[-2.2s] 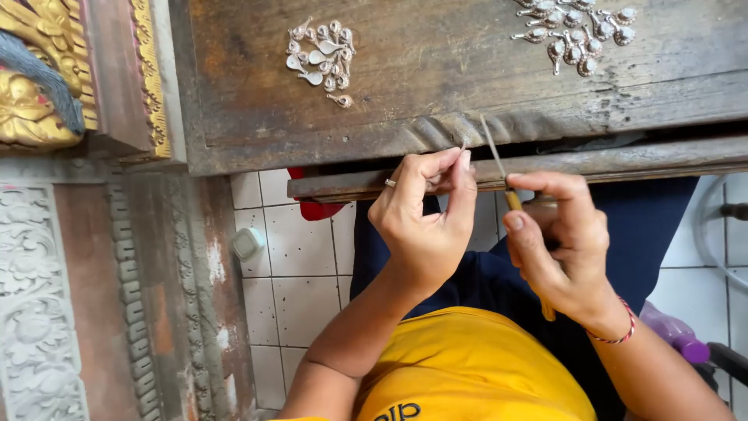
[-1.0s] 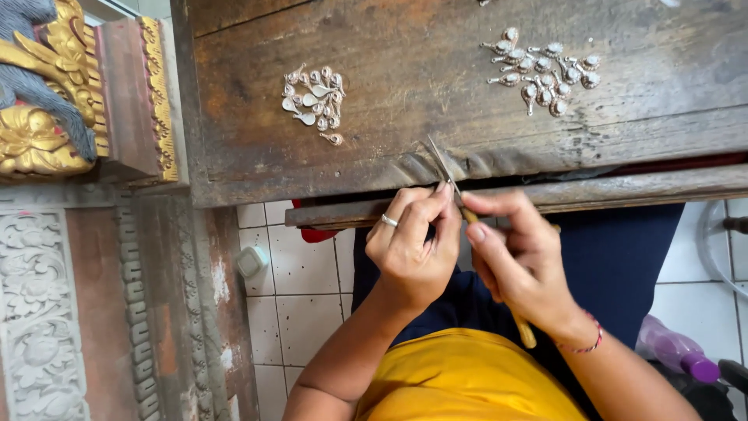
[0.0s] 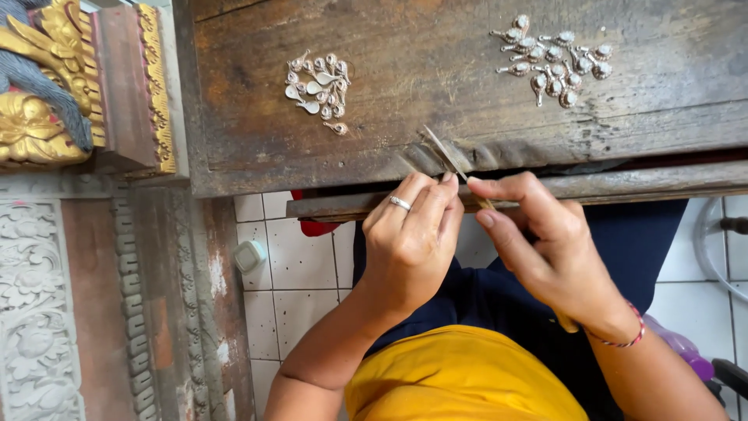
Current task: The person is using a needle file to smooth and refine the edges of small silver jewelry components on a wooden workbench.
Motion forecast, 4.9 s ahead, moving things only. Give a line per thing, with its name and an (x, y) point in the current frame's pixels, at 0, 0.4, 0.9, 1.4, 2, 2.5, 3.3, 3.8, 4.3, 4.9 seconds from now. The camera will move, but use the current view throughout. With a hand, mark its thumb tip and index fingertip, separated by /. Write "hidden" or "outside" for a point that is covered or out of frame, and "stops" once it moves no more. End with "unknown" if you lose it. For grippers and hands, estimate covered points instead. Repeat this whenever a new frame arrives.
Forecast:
needle file with wooden handle: (486, 207) (501, 223) (492, 215) (511, 177) (516, 232) (510, 191) (523, 218) (544, 203) (530, 200) (519, 187)
small silver jewelry piece: (450, 173) (450, 175) (450, 176) (462, 205) (456, 172) (458, 168) (458, 181) (458, 195) (474, 204) (458, 187)
left hand: (448, 177)/(454, 195) (449, 179)/(454, 194) (448, 177)/(446, 212) (458, 216)/(454, 220) (453, 177)/(466, 197) (452, 174)/(465, 192) (457, 194)/(453, 187) (462, 206)/(449, 196) (458, 213)/(468, 227) (453, 198)/(450, 196)
right hand: (484, 218)/(474, 189) (495, 237)/(485, 207) (496, 237)/(479, 205) (474, 193)/(481, 204) (522, 240)/(512, 213) (517, 201)/(510, 167) (530, 225)/(523, 196) (521, 211)/(521, 173) (486, 198)/(484, 189) (489, 205)/(521, 138)

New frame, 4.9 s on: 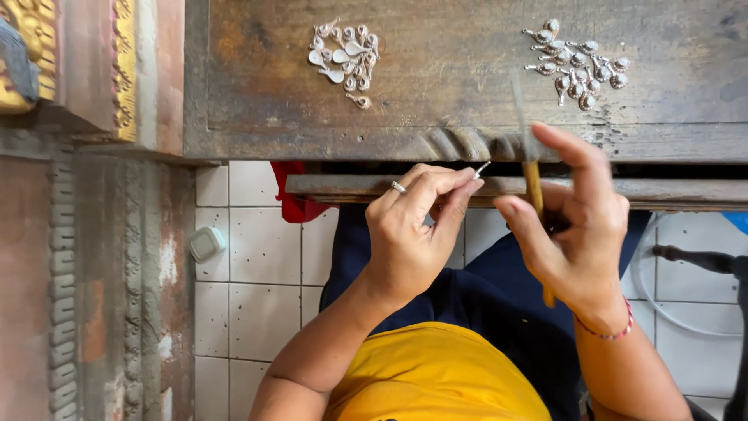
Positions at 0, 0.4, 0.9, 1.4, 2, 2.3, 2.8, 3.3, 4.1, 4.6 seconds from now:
needle file with wooden handle: (532, 180) (529, 231) (515, 242) (511, 228) (500, 210) (561, 202) (514, 226) (507, 239) (503, 228) (556, 207)
small silver jewelry piece: (479, 172) (472, 162) (472, 161) (471, 161) (469, 162) (473, 163) (471, 161) stops
left hand: (473, 182)/(471, 180) (470, 172)/(467, 170) (470, 168)/(474, 175) (472, 166)/(466, 190) (472, 169)/(468, 188) (471, 175)/(465, 179) (468, 171)/(464, 176) (469, 166)/(465, 186) (466, 168)/(466, 182) (466, 178)/(462, 180)
right hand: (501, 195)/(539, 133) (534, 244)/(526, 209) (505, 257)/(511, 215) (505, 247)/(497, 205) (505, 232)/(492, 197) (552, 215)/(565, 165) (516, 244)/(509, 207) (509, 261)/(502, 219) (508, 258)/(500, 217) (551, 222)/(572, 174)

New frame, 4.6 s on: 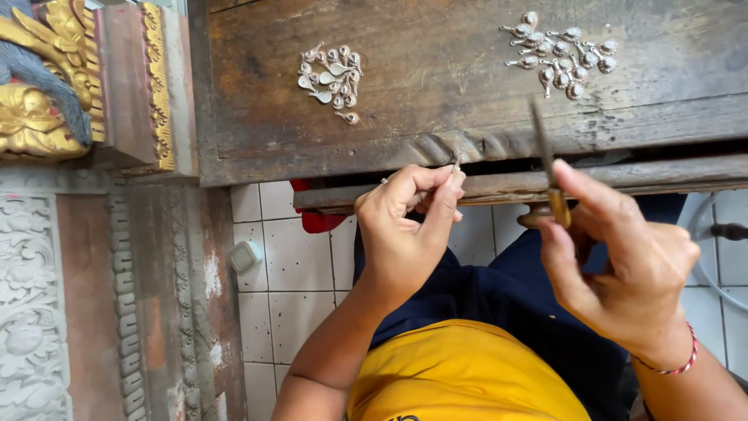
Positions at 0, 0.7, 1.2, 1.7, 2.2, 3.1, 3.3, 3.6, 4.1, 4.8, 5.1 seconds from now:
needle file with wooden handle: (557, 201) (489, 193) (493, 197) (530, 194) (549, 184) (518, 197) (521, 208) (508, 218) (491, 182) (557, 187) (558, 197)
small silver jewelry piece: (456, 167) (459, 168) (457, 165) (456, 164) (475, 197) (462, 174) (454, 165) (454, 163) (453, 165) (495, 196) (498, 203)
left hand: (457, 182)/(454, 183) (455, 169)/(449, 198) (456, 170)/(448, 197) (457, 174)/(452, 178) (467, 209)/(471, 211) (453, 188)/(461, 192) (449, 172)/(451, 198) (451, 171)/(448, 198) (450, 172)/(449, 195) (471, 206)/(494, 205) (497, 214)/(498, 199)
right hand: (555, 216)/(570, 165) (503, 211)/(477, 185) (507, 216)/(486, 189) (530, 208)/(529, 171) (510, 194)/(507, 185) (509, 210)/(529, 152) (526, 220)/(520, 187) (517, 238)/(502, 210) (502, 202)/(484, 174) (521, 189)/(522, 199) (519, 198)/(518, 205)

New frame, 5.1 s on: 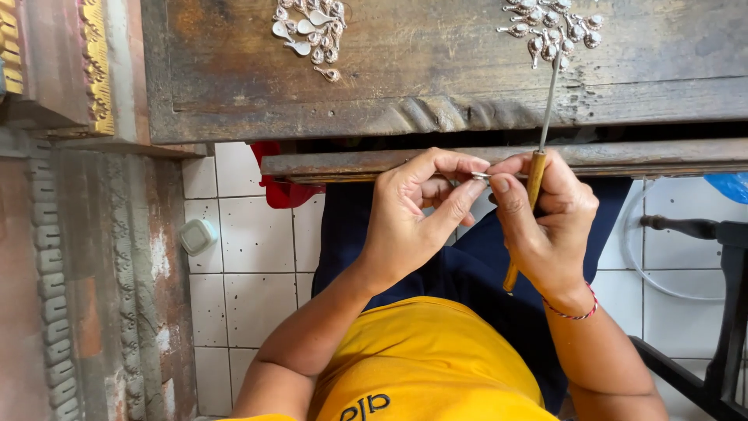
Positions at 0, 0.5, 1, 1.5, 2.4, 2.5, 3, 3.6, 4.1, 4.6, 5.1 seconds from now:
needle file with wooden handle: (536, 172) (537, 175) (546, 174) (503, 186) (501, 213) (495, 207) (494, 192) (488, 181) (551, 178) (519, 201) (489, 183)
small silver jewelry piece: (480, 175) (487, 177) (487, 181) (452, 133) (453, 134) (451, 134) (449, 135) (453, 141) (453, 135) (457, 136) (451, 138)
left hand: (480, 186)/(481, 171) (485, 186)/(478, 178) (476, 189)/(477, 182) (448, 145)/(443, 147) (448, 139)/(445, 154) (448, 139)/(447, 151) (452, 141)/(449, 154) (449, 140)/(446, 152) (449, 145)/(447, 150) (453, 145)/(450, 153) (451, 138)/(446, 162)
right hand: (500, 172)/(498, 180) (504, 174)/(501, 182) (509, 175)/(507, 178) (496, 200)/(505, 162) (497, 230)/(494, 192) (495, 226)/(491, 189) (496, 211)/(486, 183) (493, 198)/(482, 170) (548, 183)/(564, 149) (513, 208)/(524, 178) (499, 196)/(480, 172)

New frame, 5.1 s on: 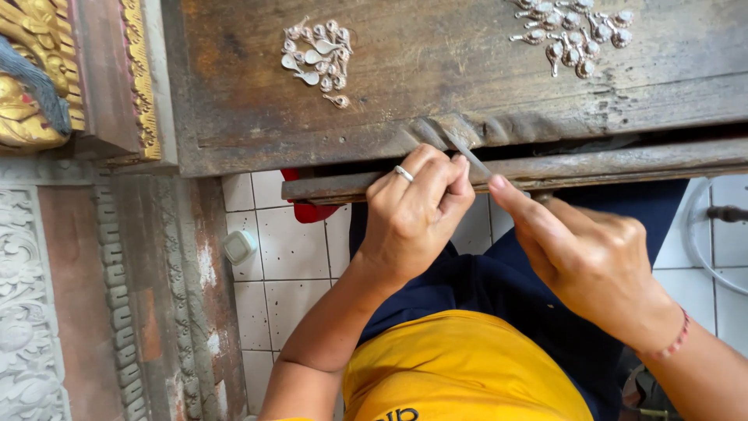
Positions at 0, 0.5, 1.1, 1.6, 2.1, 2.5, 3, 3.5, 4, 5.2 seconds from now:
needle file with wooden handle: (510, 195) (518, 200) (516, 211) (573, 172) (568, 186) (548, 160) (525, 212) (514, 210) (509, 191) (626, 128)
small silver jewelry piece: (459, 157) (466, 159) (460, 154) (482, 190) (502, 220) (483, 189) (462, 151) (461, 153) (461, 154) (548, 150)
left hand: (460, 157)/(456, 182) (460, 157)/(455, 178) (459, 158)/(457, 180) (477, 199)/(471, 203) (486, 223)/(495, 222) (480, 195)/(479, 201) (458, 161)/(453, 178) (458, 162)/(455, 172) (453, 163)/(454, 180) (534, 163)/(547, 149)
right hand: (522, 208)/(498, 185) (529, 215)/(505, 189) (526, 232)/(508, 201) (523, 179)/(517, 162) (521, 204)/(521, 206) (506, 186)/(519, 151) (527, 236)/(537, 193) (525, 236)/(508, 199) (520, 210)/(495, 179) (573, 145)/(572, 142)

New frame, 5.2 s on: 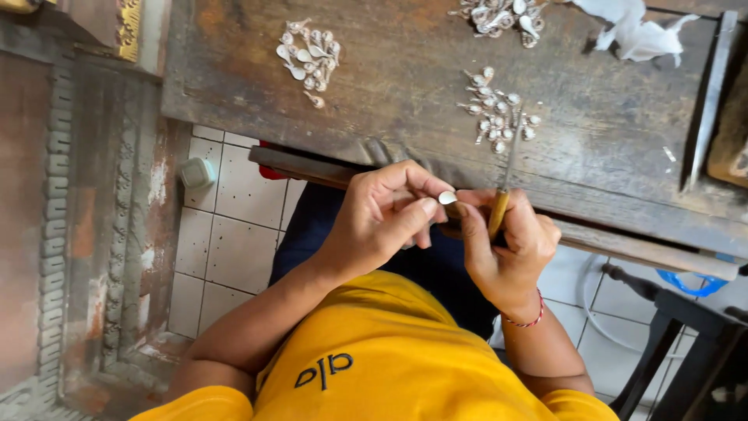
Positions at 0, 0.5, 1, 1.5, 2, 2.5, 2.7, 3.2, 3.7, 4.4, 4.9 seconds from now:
needle file with wooden handle: (501, 201) (462, 195) (471, 211) (440, 251) (459, 241) (450, 209) (443, 205) (425, 244) (418, 237) (422, 238) (426, 229)
small silver jewelry piece: (448, 198) (412, 195) (422, 202) (424, 210) (406, 220) (403, 209) (395, 188) (395, 177) (397, 181) (395, 174) (395, 174)
left hand: (432, 204)/(447, 197) (401, 200)/(406, 186) (410, 206)/(412, 194) (413, 225)/(416, 206) (399, 216)/(409, 210) (396, 212)/(399, 212) (388, 191)/(394, 195) (389, 181)/(386, 197) (389, 182)/(383, 198) (390, 179)/(382, 198) (386, 178)/(375, 198)
right hand: (467, 200)/(467, 197) (422, 201)/(422, 198) (433, 205)/(437, 204) (430, 228)/(430, 217) (424, 223)/(431, 217) (419, 209)/(420, 207) (419, 208)/(424, 190) (427, 254)/(425, 227) (412, 248)/(413, 220) (423, 249)/(421, 221) (425, 240)/(422, 211)

